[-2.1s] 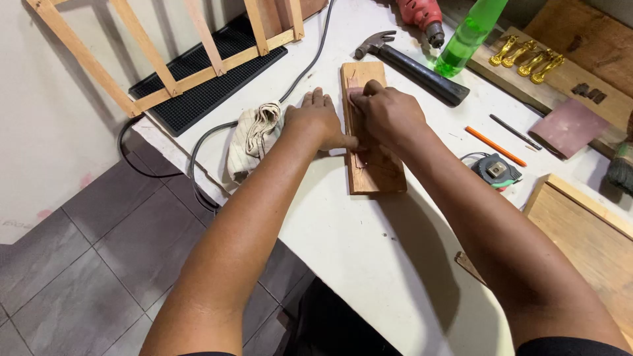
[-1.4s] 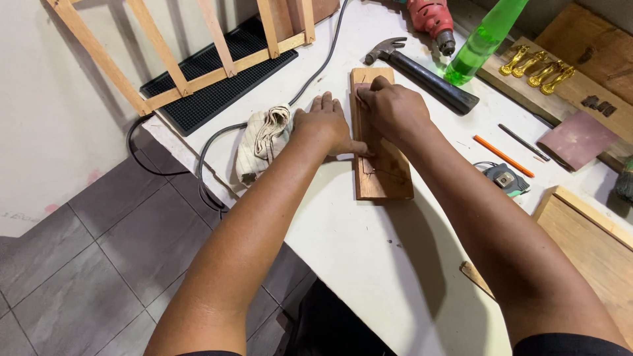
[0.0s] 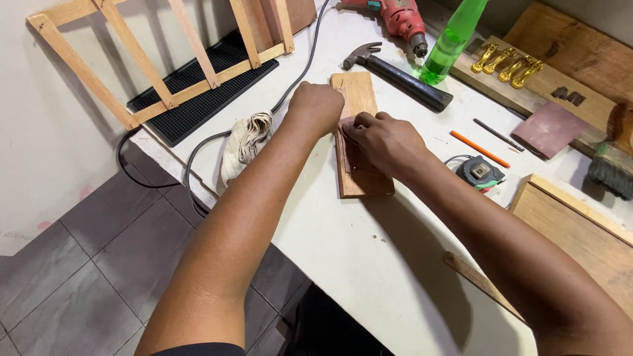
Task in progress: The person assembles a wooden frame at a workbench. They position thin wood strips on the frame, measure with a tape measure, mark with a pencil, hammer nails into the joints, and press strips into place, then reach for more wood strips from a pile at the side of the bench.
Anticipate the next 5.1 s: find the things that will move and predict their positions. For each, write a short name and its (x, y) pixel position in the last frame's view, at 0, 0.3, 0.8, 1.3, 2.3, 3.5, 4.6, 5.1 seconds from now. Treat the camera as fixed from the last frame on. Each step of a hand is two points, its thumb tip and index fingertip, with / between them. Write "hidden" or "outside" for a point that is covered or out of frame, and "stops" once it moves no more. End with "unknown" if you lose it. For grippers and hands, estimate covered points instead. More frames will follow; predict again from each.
small purple sandpaper piece: (346, 127) (349, 157) (343, 130) (344, 133) (347, 117) (349, 153) (346, 109) (353, 154)
left hand: (326, 112)/(328, 110) (324, 111)/(327, 109) (323, 118)/(324, 111) (323, 124)/(324, 115) (338, 115)/(326, 114) (319, 117)/(324, 115) (339, 111)/(328, 112) (327, 112)/(328, 112)
right hand: (360, 141)/(346, 129) (370, 173)/(345, 155) (350, 143)/(339, 133) (353, 142)/(341, 136) (356, 130)/(341, 121) (381, 175)/(345, 156) (363, 123)/(342, 117) (370, 169)/(348, 151)

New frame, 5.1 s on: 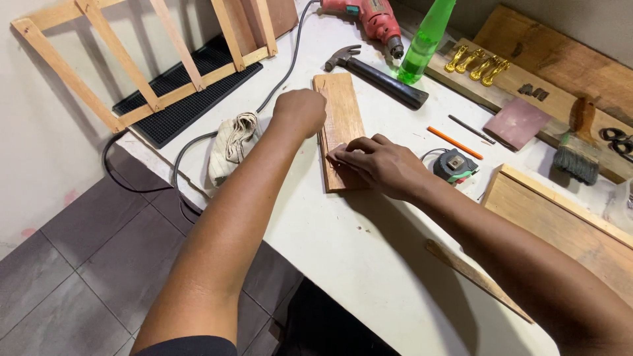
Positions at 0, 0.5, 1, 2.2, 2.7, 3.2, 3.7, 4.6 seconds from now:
small purple sandpaper piece: (336, 153) (345, 141) (345, 139) (349, 111) (335, 121) (343, 118) (355, 107) (327, 132)
left hand: (311, 116)/(312, 115) (331, 127)/(315, 127) (323, 129)/(316, 129) (335, 140)/(324, 142) (315, 155)/(303, 150) (321, 152)/(310, 153) (319, 151)/(311, 140) (320, 151)/(309, 159)
right hand: (353, 166)/(332, 150) (358, 157)/(348, 137) (356, 151)/(346, 133) (364, 134)/(349, 107) (344, 137)/(332, 119) (360, 135)/(344, 112) (357, 121)/(356, 103) (348, 146)/(325, 128)

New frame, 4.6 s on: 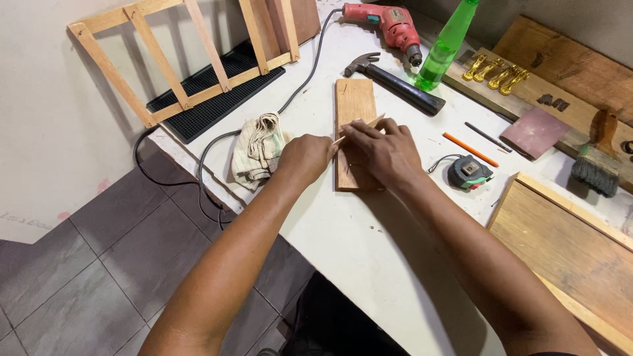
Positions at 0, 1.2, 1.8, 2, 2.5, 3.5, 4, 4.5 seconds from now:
small purple sandpaper piece: (345, 131) (367, 124) (359, 121) (335, 136) (337, 136) hidden hidden hidden
thin pinkish wood strip: (346, 137) (353, 133) (349, 132) (362, 125) (362, 128) (359, 129) (357, 137) (354, 129)
left hand: (337, 149)/(326, 157) (331, 152)/(323, 144) (336, 146)/(328, 149) (330, 146)/(328, 143) (333, 147)/(330, 145) (335, 148)/(328, 151) (332, 139)/(329, 134) (328, 105)/(334, 106)
right hand: (365, 144)/(344, 127) (372, 143)/(364, 120) (376, 147)/(356, 118) (351, 158)/(329, 135) (350, 156)/(332, 135) (408, 116)/(404, 103) (384, 146)/(385, 128) (377, 149)/(379, 142)

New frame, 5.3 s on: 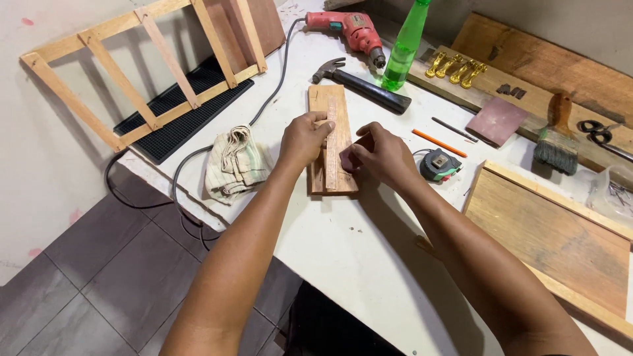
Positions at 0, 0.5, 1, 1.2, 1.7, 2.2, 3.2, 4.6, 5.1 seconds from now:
small purple sandpaper piece: (347, 158) (351, 162) (355, 165) stops
thin pinkish wood strip: (331, 143) (350, 141) (403, 125) (441, 138) (539, 194) (549, 231) (416, 204) hidden (423, 212)
pale narrow wood strip: (425, 245) (425, 245) (425, 245) (425, 245) (425, 245) (425, 245) (425, 245) (489, 255) (544, 228)
left hand: (334, 124)/(324, 118) (347, 123)/(341, 114) (399, 124)/(382, 101) (433, 131)/(421, 107) (520, 164)/(505, 153) (513, 218)/(512, 201) (395, 208)/(393, 197) (479, 259)/(473, 241) (524, 253)/(515, 238)
right hand: (352, 146)/(362, 135) (357, 140)/(361, 126) (411, 156)/(415, 135) (449, 173)/(455, 150) (545, 229)/(559, 213) (568, 264)/(573, 246) (437, 210)/(435, 200) (494, 269)/(503, 252) (557, 233)/(567, 209)

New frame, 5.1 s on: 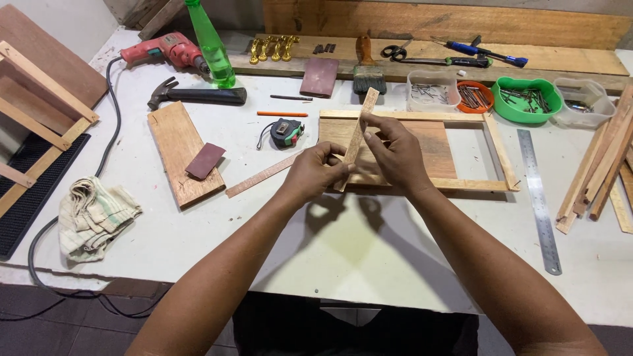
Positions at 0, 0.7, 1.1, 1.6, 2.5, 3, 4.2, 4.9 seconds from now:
pale narrow wood strip: (356, 139) (380, 135) (369, 138) (330, 158) (327, 159) (324, 155) (317, 162) (317, 162)
black and green tape measure: (286, 133) (286, 133) (286, 133) (286, 133) (286, 133) (286, 133) (294, 162) (304, 213)
left hand: (352, 166)/(347, 158) (379, 156)/(373, 151) (366, 138)/(355, 120) (328, 150)/(324, 136) (324, 152)/(322, 141) (315, 147)/(310, 132) (304, 133)/(292, 149) (314, 180)/(291, 193)
right hand: (365, 139)/(364, 118) (384, 132)/(387, 115) (374, 133)/(375, 118) (332, 153)/(332, 135) (324, 152)/(326, 142) (323, 149)/(323, 138) (315, 106)/(313, 107) (314, 116)/(313, 116)

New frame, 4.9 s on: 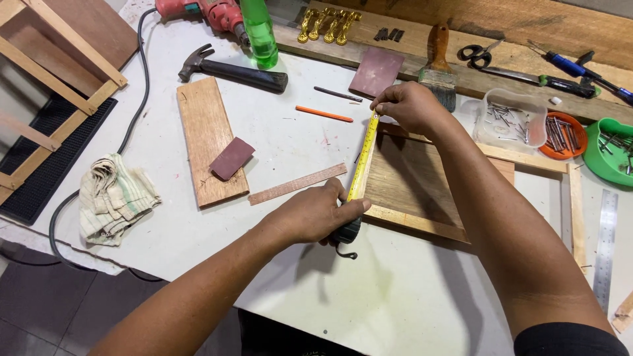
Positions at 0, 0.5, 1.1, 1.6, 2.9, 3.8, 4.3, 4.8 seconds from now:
black and green tape measure: (346, 228) (323, 185) (344, 117) (338, 121) (304, 186) (309, 140) (299, 123) (278, 121)
left hand: (370, 204)/(335, 205) (339, 166)/(330, 166) (361, 119)/(358, 116) (355, 122)/(349, 119) (327, 184)/(323, 175) (323, 163)/(326, 117) (306, 143)/(303, 107) (346, 125)/(346, 96)
right hand: (376, 109)/(374, 107) (412, 92)/(406, 89) (451, 141)/(449, 138) (442, 141)/(440, 138) (428, 209)/(427, 206) (326, 139)/(325, 126) (308, 122)/(308, 109) (358, 113)/(358, 104)

